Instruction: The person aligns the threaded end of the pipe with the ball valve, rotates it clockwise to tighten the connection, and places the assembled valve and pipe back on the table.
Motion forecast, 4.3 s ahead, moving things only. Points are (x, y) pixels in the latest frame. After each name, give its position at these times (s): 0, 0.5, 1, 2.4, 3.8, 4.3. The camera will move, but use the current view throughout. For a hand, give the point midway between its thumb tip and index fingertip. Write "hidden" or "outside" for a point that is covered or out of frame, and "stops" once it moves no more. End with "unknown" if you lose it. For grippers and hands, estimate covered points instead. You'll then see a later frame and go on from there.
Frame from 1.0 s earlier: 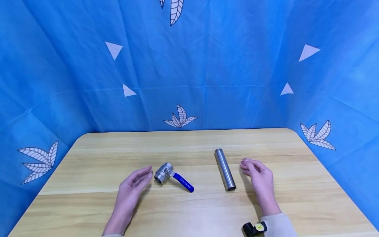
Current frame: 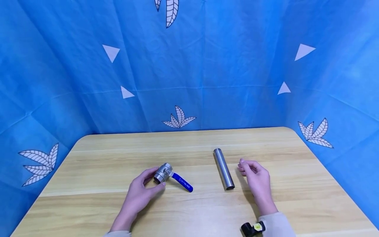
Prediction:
metal ball valve with blue handle: (164, 173) (164, 173) (164, 175) (163, 178) (162, 176) (156, 174)
threaded steel pipe: (224, 169) (224, 169) (223, 168) (222, 167) (226, 166) (228, 162)
left hand: (159, 176) (161, 174) (159, 177) (159, 180) (158, 177) (151, 176)
right hand: (239, 162) (226, 172) (224, 176) (224, 179) (227, 175) (232, 167)

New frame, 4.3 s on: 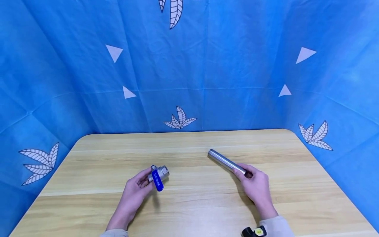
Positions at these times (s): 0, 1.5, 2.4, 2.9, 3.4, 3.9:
metal ball valve with blue handle: (158, 174) (169, 178) (167, 178) (167, 179) (168, 180) (170, 181)
threaded steel pipe: (229, 163) (202, 174) stops
left hand: (153, 177) (165, 179) (164, 180) (164, 181) stops
right hand: (233, 168) (214, 172) (213, 172) (212, 171) (212, 170) (216, 168)

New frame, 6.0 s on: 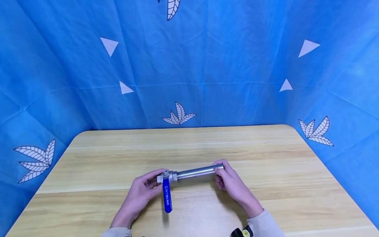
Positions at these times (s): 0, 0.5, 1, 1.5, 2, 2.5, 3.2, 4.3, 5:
right hand: (212, 169) (211, 166) (213, 160) (208, 170) (208, 172) (209, 170) (209, 168) (209, 170) (209, 171)

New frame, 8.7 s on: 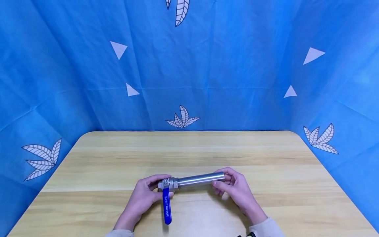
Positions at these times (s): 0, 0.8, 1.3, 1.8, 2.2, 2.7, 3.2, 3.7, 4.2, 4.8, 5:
right hand: (212, 179) (212, 180) (212, 179) (212, 174) (212, 174) (213, 173) (213, 170) (214, 169) (214, 171) (215, 176) (214, 177)

